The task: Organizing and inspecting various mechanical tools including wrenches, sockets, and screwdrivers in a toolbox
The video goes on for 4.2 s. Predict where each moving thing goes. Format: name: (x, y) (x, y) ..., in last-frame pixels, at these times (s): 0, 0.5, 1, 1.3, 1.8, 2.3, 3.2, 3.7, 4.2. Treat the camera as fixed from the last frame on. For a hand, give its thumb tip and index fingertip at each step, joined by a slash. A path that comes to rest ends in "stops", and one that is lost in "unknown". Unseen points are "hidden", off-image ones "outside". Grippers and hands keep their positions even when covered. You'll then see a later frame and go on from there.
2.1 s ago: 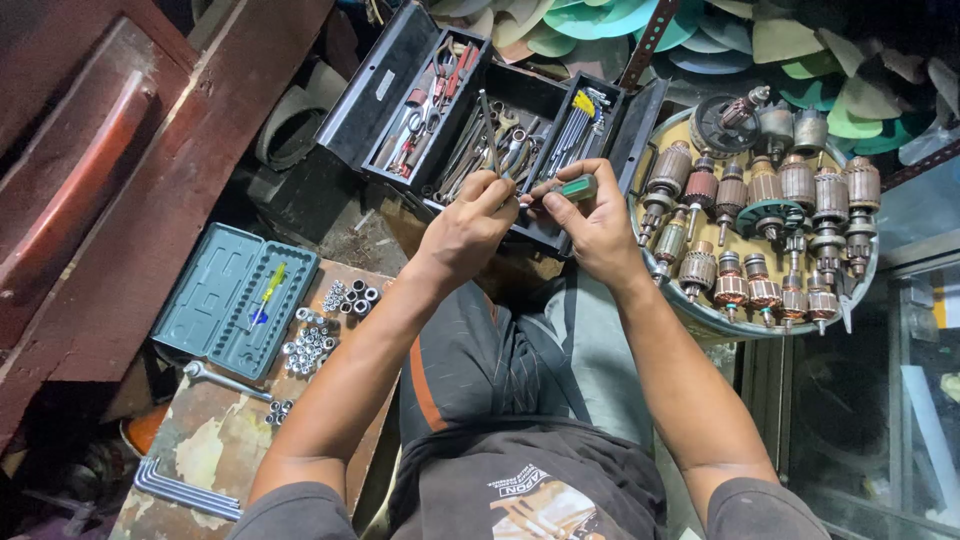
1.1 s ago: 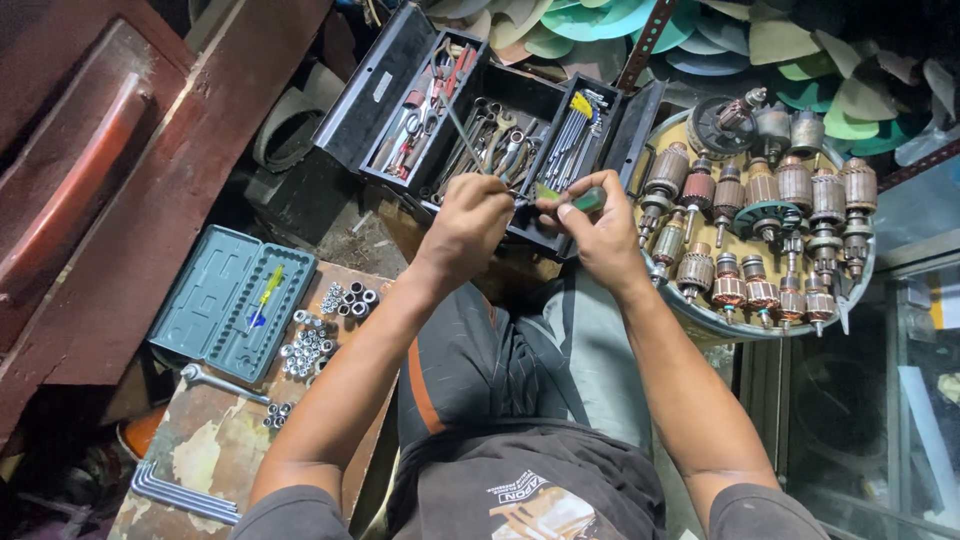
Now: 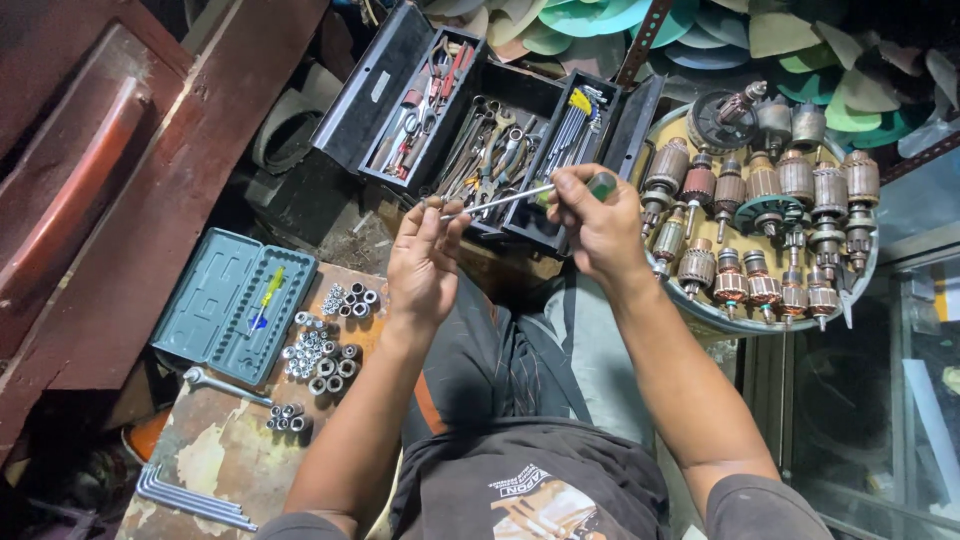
green-handled screwdriver: (597, 187) (575, 198) (569, 186) (562, 187) (559, 195) (563, 183) stops
long silver hex key: (498, 201) (460, 189) (463, 180) (463, 180) (455, 178) (456, 178) (462, 182) stops
left hand: (429, 213)/(434, 202) (464, 183)/(469, 172) (475, 177)/(476, 168) (474, 178)/(475, 169) (467, 174)/(467, 172) (475, 175)/(474, 175) (475, 177)/(472, 181) stops
right hand: (560, 173)/(559, 172) (574, 188)/(558, 182) (551, 189)/(560, 174) (541, 191)/(552, 178) (537, 197)/(546, 186) (543, 183)/(554, 176) (550, 181)/(558, 174) (542, 181)/(553, 173) (539, 182)/(550, 173)

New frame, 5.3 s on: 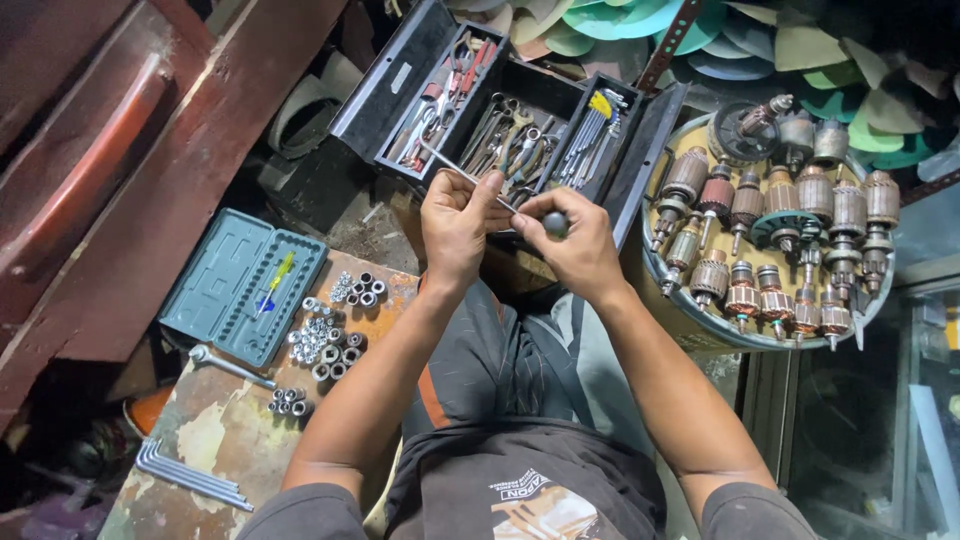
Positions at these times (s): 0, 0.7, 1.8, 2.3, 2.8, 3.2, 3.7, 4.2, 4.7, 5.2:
green-handled screwdriver: (554, 224) (564, 174) (478, 211) (338, 336) (286, 433) (286, 457) (265, 458) (258, 462) (259, 453) (259, 443)
long silver hex key: (470, 179) (476, 197) (377, 214) (275, 341) (234, 444) (247, 465) (231, 471) (224, 478) (219, 472) (219, 472)
left hand: (489, 175)/(478, 189) (430, 213)/(429, 221) (314, 193)/(342, 218) (246, 301)/(248, 293) (215, 414)/(214, 408) (230, 438)/(233, 429) (204, 438)/(205, 436) (201, 448)/(161, 451) (199, 449)/(169, 452) (195, 436)/(166, 436)
right hand: (516, 224)/(521, 214) (520, 165)/(525, 171) (439, 227)/(446, 222) (315, 361)/(319, 358) (276, 463)/(281, 449) (281, 485)/(287, 469) (262, 477)/(271, 463) (257, 480)/(261, 469) (269, 482)/(259, 465) (253, 456)/(239, 445)

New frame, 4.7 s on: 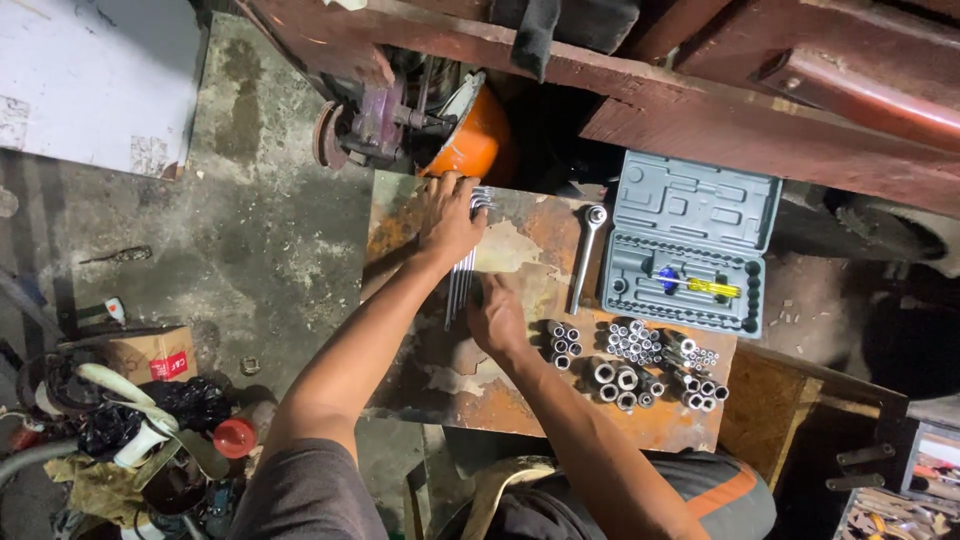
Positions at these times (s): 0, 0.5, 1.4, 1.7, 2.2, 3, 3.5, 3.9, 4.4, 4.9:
green-handled screwdriver: (503, 290) (525, 301) outside outside outside outside outside outside outside outside
left hand: (484, 212)/(477, 182) (518, 228)/(515, 199) outside outside outside outside outside outside outside outside
right hand: (467, 300)/(476, 276) (512, 302)/(516, 277) outside outside outside outside outside outside outside outside

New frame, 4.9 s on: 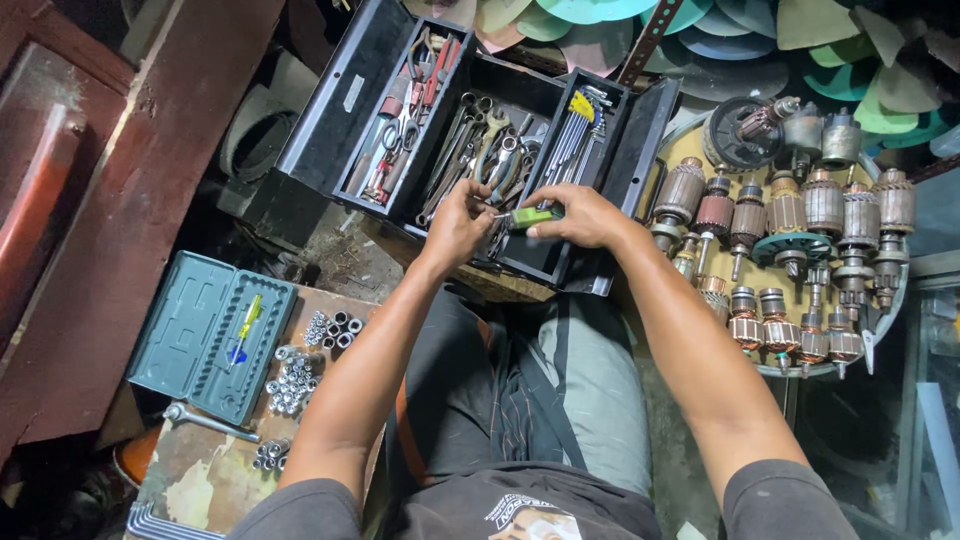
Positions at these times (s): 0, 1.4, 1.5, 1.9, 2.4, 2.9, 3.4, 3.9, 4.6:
green-handled screwdriver: (552, 210) (534, 232) (528, 248) (552, 263) (546, 319) (540, 376) (575, 302) (556, 316) (565, 315)
long silver hex key: (504, 216) (506, 211) (508, 229) (562, 239) (511, 306) (484, 351) (496, 376) (495, 379) (495, 332)
lime green hex key holder: (530, 218) hidden hidden (526, 266) stops
left hand: (492, 218)/(490, 196) (467, 235)/(454, 217) (487, 247)/(475, 232) (497, 274)/(500, 256) (445, 298)/(451, 284) (461, 309)/(467, 294) (487, 331)/(492, 316) (489, 331)/(495, 320) (494, 341)/(504, 327)
right hand: (528, 235)/(524, 206) (502, 256)/(505, 229) (488, 254)/(489, 243) (526, 256)/(529, 262) (579, 298)/(577, 297) (510, 402)/(512, 360) (552, 314)/(581, 276) (536, 324)/(558, 286) (543, 319)/(568, 290)

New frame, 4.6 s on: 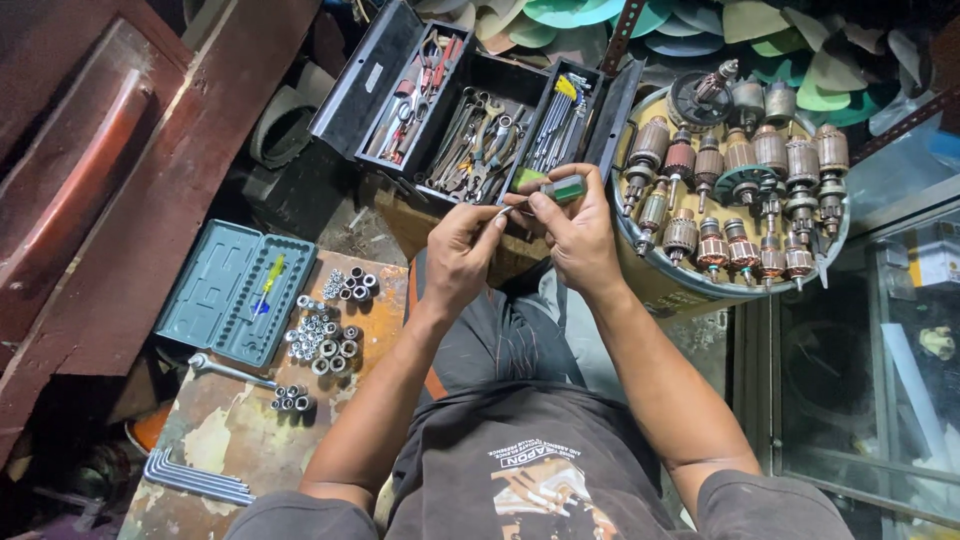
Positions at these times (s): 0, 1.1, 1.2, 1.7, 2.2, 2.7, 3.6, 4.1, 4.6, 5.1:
long silver hex key: (501, 214) (459, 170) (460, 171) (459, 168) (463, 163) (459, 169) (485, 197) (498, 189) (502, 185) (495, 191)
left hand: (501, 222)/(508, 211) (499, 215)/(501, 204) (499, 215)/(503, 205) (500, 218)/(505, 208) (500, 216)/(506, 201) (493, 211)/(492, 194) (492, 215)/(494, 197) (502, 219)/(506, 202) stops

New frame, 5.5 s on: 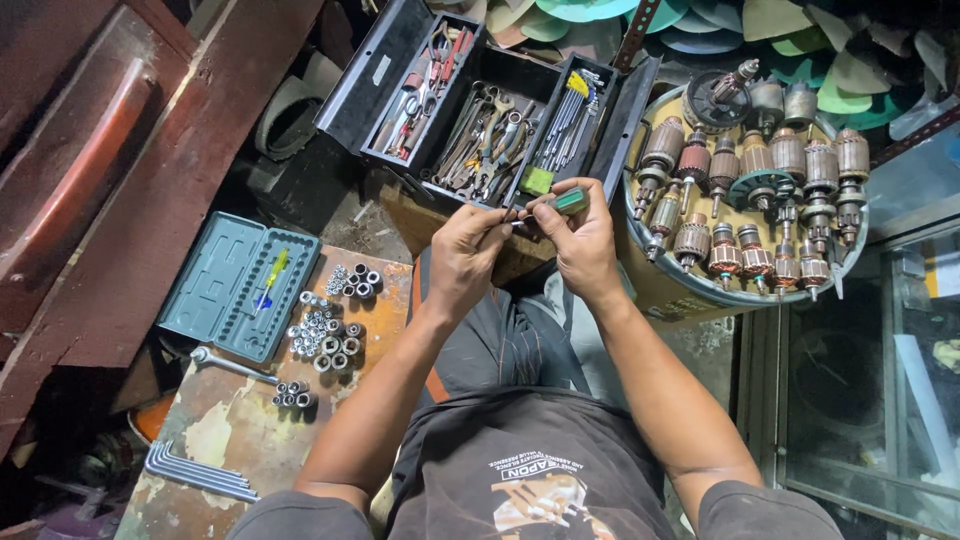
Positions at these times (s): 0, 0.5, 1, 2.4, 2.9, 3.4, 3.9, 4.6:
green-handled screwdriver: (558, 204) (554, 207) (590, 172) (585, 166) (581, 173) (583, 169) stops
long silver hex key: (513, 218) (517, 214) (520, 195) (504, 202) stops
left hand: (510, 228)/(516, 213) (509, 230)/(514, 214) (495, 236)/(503, 223) (471, 222)/(477, 213) stops
right hand: (546, 206)/(562, 190) (537, 212)/(555, 194) (564, 174)/(577, 155) (569, 163)/(587, 146) (563, 172)/(582, 153) (566, 169)/(585, 151) (563, 173)/(582, 154) (575, 168)/(593, 152)

